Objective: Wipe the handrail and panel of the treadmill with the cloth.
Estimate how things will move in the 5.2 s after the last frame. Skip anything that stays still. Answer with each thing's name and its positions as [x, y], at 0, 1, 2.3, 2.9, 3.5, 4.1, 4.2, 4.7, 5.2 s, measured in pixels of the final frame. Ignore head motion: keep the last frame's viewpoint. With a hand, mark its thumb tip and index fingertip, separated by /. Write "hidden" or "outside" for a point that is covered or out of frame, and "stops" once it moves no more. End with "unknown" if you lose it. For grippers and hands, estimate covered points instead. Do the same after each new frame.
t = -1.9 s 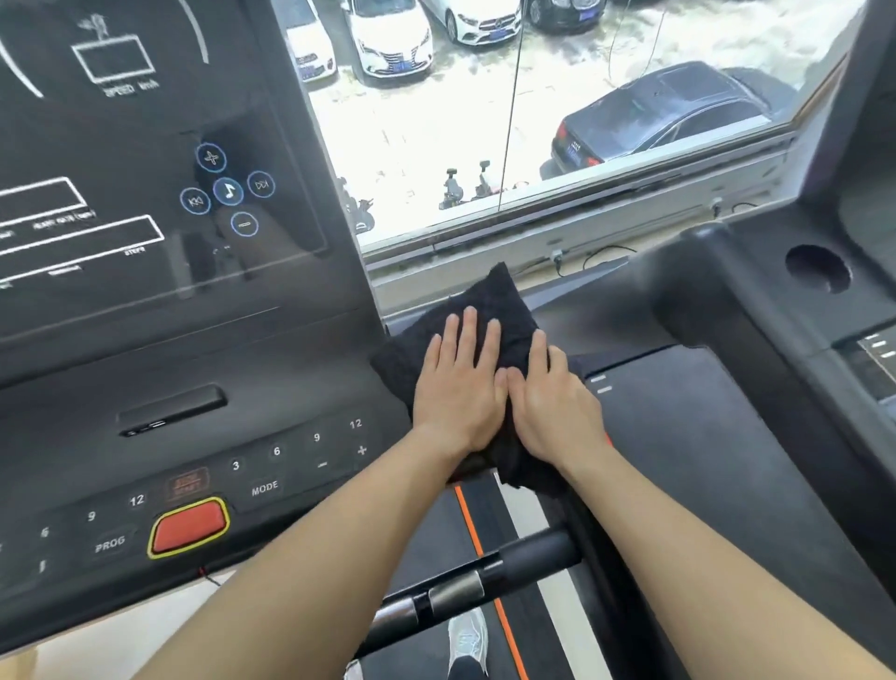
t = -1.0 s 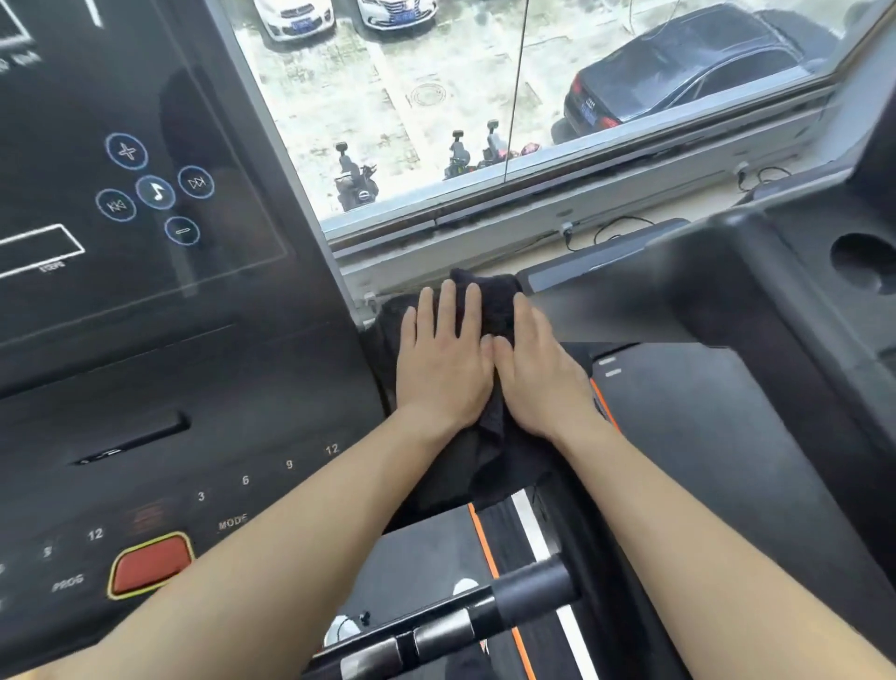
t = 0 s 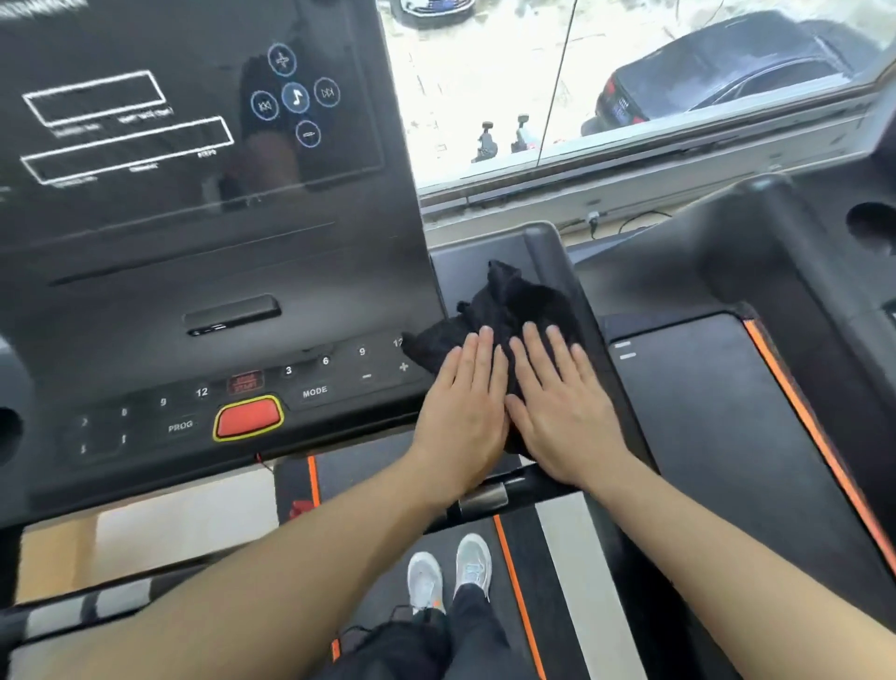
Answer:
black cloth: [497, 329] [535, 306] [590, 473] [620, 448] [648, 534] [670, 592] [664, 579] [696, 650] outside
left hand: [501, 396]/[489, 341] [582, 292]/[564, 257] [591, 375]/[570, 399] [621, 432]/[565, 403] [650, 501]/[589, 481] [657, 525]/[609, 509] [654, 513]/[606, 491] [669, 563]/[634, 548] outside/[656, 662]
right hand: [511, 398]/[522, 346] [574, 291]/[562, 296] [612, 442]/[616, 387] [639, 424]/[616, 406] [657, 467]/[640, 440] [672, 523]/[656, 484] [666, 521]/[648, 485] [687, 574]/[660, 547] outside

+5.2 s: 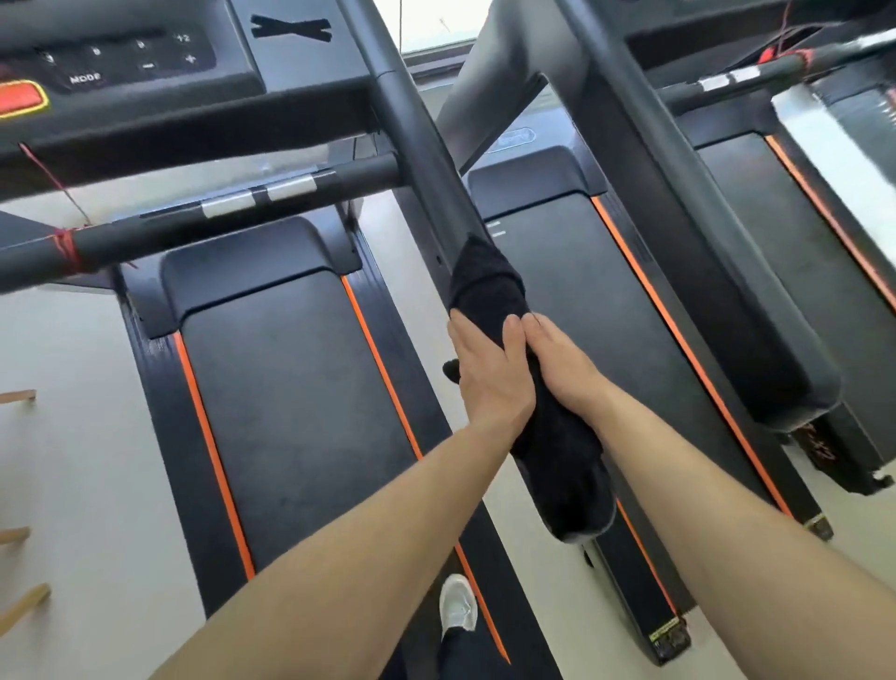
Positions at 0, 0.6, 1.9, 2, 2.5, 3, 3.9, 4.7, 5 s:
black cloth: [529, 379] [566, 465] [553, 458] [547, 450] [473, 301] [336, 134] [351, 216] [313, 209] [311, 233]
left hand: [508, 314]/[455, 305] [569, 452]/[513, 420] [527, 453]/[535, 436] [525, 428]/[528, 413] [437, 242]/[436, 256] [305, 141]/[300, 122] [343, 213]/[338, 203] [292, 208]/[290, 192] [287, 229]/[283, 215]
right hand: [520, 316]/[503, 322] [585, 445]/[563, 419] [583, 488]/[590, 427] [565, 438]/[573, 384] [468, 231]/[479, 220] [369, 116]/[360, 117] [370, 204]/[362, 201] [344, 214]/[323, 196] [313, 223]/[307, 213]

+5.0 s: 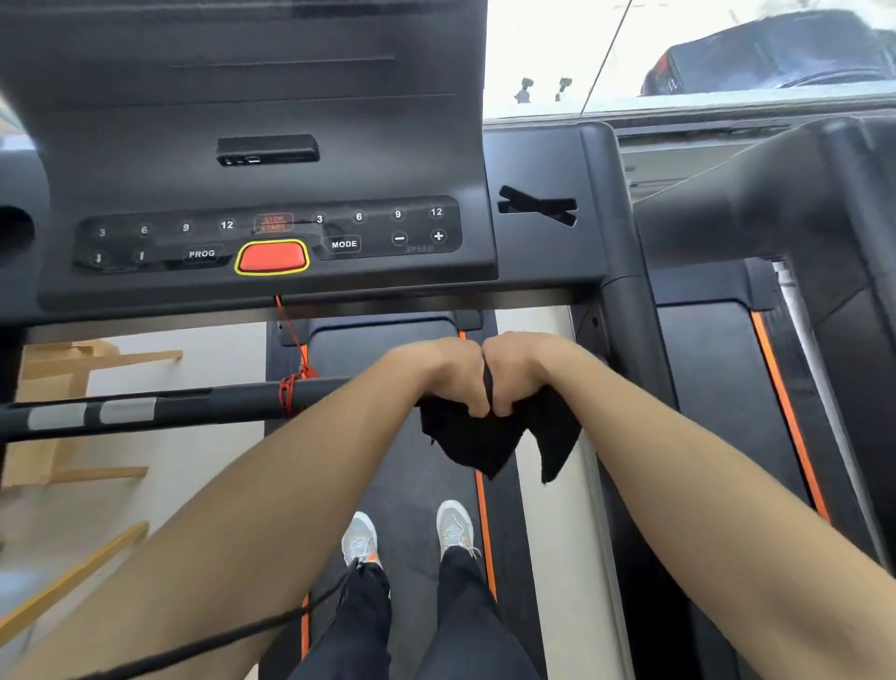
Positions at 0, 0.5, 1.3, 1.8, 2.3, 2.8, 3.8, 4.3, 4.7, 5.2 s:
black cloth: [497, 421] [467, 427] [421, 395] [389, 387] [378, 391] [395, 399] [373, 388] [360, 380] [231, 451] [168, 421]
left hand: [477, 414]/[476, 396] [446, 416]/[439, 395] [366, 414]/[364, 395] [347, 398]/[352, 383] [324, 392]/[335, 388] [364, 444]/[354, 391] [336, 403]/[340, 389] [317, 399]/[328, 376] [215, 386]/[221, 382] [103, 405]/[62, 459]
right hand: [502, 410]/[496, 391] [473, 412]/[469, 396] [400, 400]/[399, 386] [389, 392]/[382, 382] [376, 403]/[369, 391] [365, 425]/[370, 378] [375, 397]/[373, 382] [380, 407]/[362, 366] [232, 393]/[227, 393] [182, 399]/[207, 392]

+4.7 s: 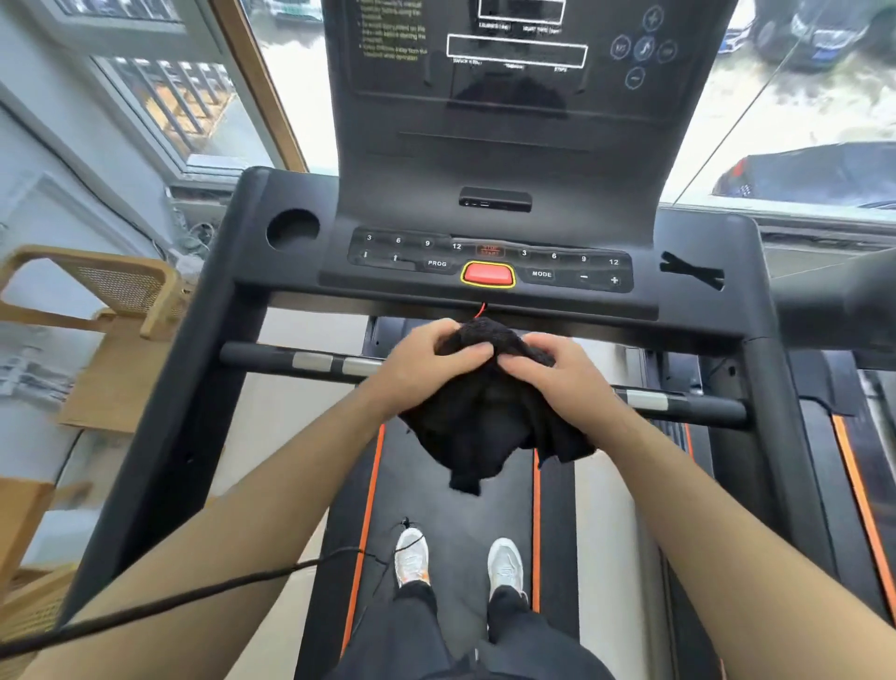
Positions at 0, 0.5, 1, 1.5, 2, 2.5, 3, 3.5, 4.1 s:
black cloth: [486, 400] [415, 376] [390, 354] [402, 390] [401, 381] [398, 376] [369, 374] [351, 371] [338, 370]
left hand: [491, 350]/[480, 351] [374, 355]/[354, 384] [351, 311]/[353, 307] [387, 395]/[378, 376] [389, 389]/[381, 372] [383, 386]/[379, 368] [349, 381]/[343, 365] [332, 381]/[328, 366] [322, 377]/[321, 366]
right hand: [500, 358]/[491, 358] [424, 362]/[435, 363] [421, 332]/[417, 319] [424, 401]/[434, 387] [422, 392]/[424, 377] [418, 385]/[420, 374] [399, 384]/[394, 371] [380, 382]/[374, 371] [351, 376]/[351, 368]

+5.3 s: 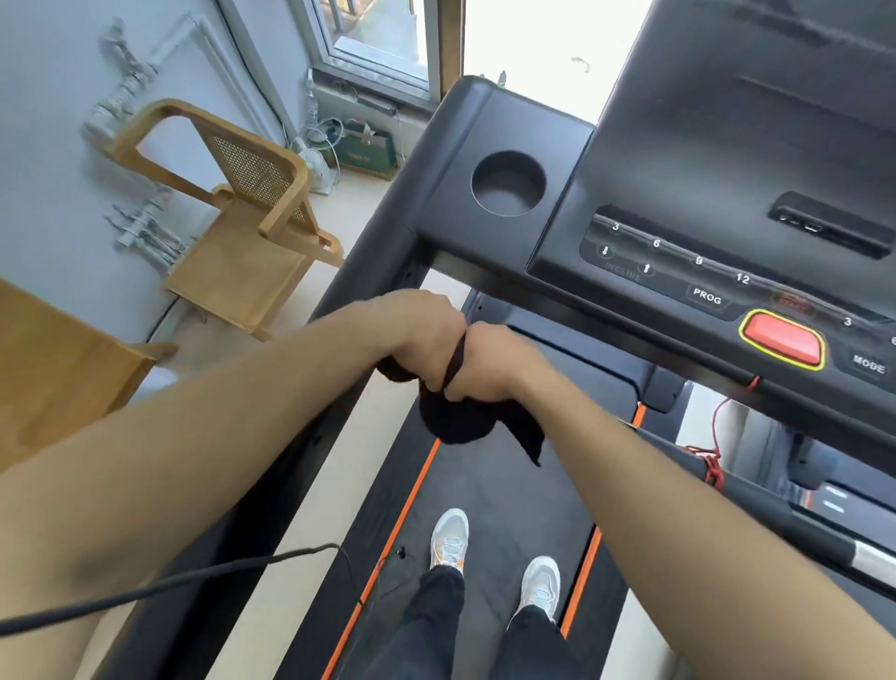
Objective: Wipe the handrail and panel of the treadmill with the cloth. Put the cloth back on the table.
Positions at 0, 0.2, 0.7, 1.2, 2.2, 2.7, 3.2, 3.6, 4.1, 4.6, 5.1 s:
black cloth: [462, 404] [460, 408] [453, 406] [429, 348] [421, 356] [458, 448] [531, 634] outside outside outside outside
left hand: [439, 382]/[436, 362] [432, 381]/[432, 364] [432, 381]/[434, 363] [436, 405]/[415, 346] [395, 343]/[426, 331] [457, 421]/[462, 426] [561, 677]/[572, 646] outside outside outside unknown
right hand: [456, 394]/[463, 376] [452, 396]/[458, 380] [449, 398]/[453, 380] [444, 391]/[433, 351] [428, 394]/[411, 329] [427, 488]/[437, 414] outside/[620, 554] outside outside outside outside

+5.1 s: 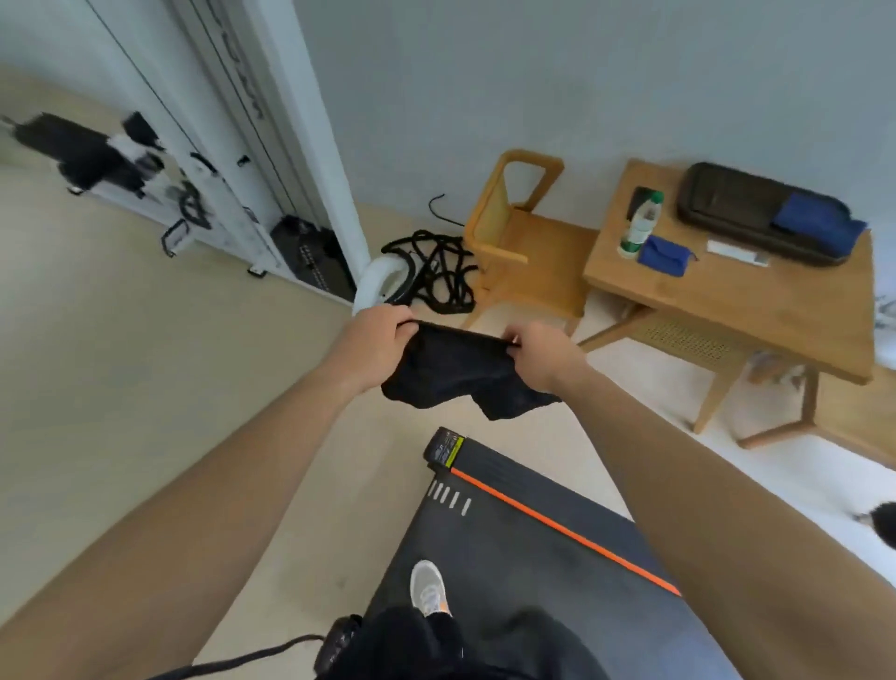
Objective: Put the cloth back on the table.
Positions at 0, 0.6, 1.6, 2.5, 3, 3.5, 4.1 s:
black cloth: [459, 369] [333, 286] [300, 263] [514, 237] [614, 263] [782, 236] [752, 280]
left hand: [409, 321]/[413, 332] [258, 241]/[265, 253] [311, 227]/[312, 239] [526, 223]/[525, 232] [617, 242]/[627, 238] [769, 206]/[783, 206] [731, 282]/[734, 285]
right hand: [510, 345]/[503, 347] [382, 259]/[401, 271] [316, 232]/[318, 235] [517, 222]/[518, 220] [644, 257]/[641, 262] [821, 238]/[813, 234] [767, 305]/[759, 301]

